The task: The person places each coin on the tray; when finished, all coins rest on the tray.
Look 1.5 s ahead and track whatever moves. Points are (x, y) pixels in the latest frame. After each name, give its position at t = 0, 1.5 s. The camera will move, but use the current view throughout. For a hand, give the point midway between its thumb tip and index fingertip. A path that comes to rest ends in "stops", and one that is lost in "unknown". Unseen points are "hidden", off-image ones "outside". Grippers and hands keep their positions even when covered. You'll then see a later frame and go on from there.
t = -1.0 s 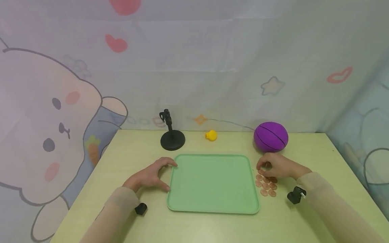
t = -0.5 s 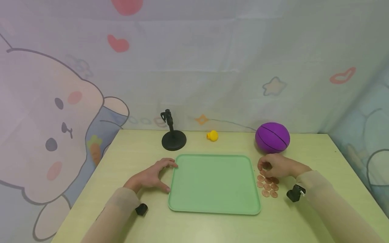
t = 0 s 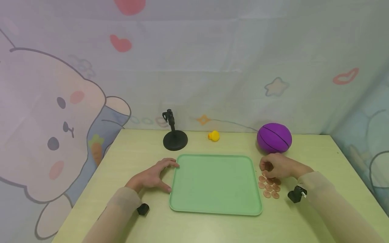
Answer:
copper coin: (265, 173) (242, 166)
right hand: (259, 170) (236, 164)

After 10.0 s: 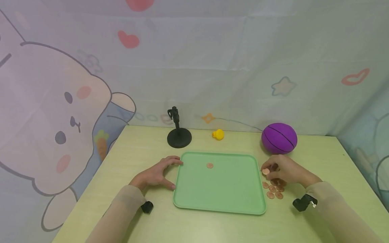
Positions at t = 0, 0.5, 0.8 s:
copper coin: (266, 171) (254, 167) (245, 166)
right hand: (258, 170) (248, 166) (239, 165)

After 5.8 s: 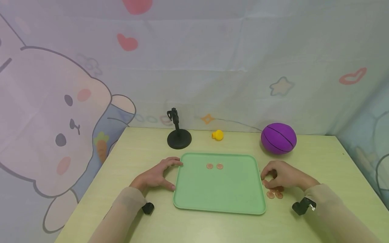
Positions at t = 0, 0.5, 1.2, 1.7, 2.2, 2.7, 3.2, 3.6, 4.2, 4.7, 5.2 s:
copper coin: (265, 183) (267, 182) (267, 178) (268, 175) (269, 176) (263, 167) (245, 164) (231, 165) stops
right hand: (257, 178) (259, 178) (260, 175) (260, 173) (261, 174) (256, 166) (239, 162) (226, 164) stops

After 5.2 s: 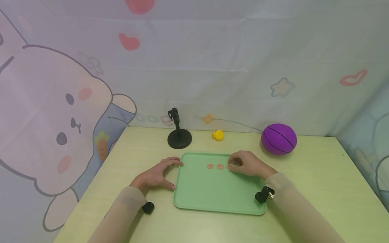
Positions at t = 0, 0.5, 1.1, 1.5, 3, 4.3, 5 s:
right hand: (225, 164) (239, 163) (256, 166) (266, 171) stops

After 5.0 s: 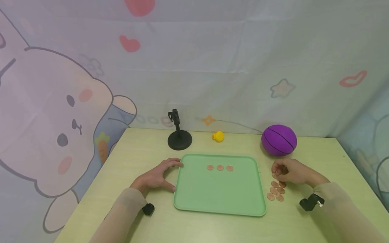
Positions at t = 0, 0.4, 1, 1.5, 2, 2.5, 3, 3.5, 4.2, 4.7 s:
copper coin: (275, 175) (275, 173) (275, 173) (271, 171) (255, 167) (235, 167) (220, 170) (213, 175) (211, 176) (210, 176)
right hand: (268, 173) (268, 172) (266, 172) (264, 170) (249, 165) (230, 165) (216, 168) (212, 173) (208, 174) (207, 172)

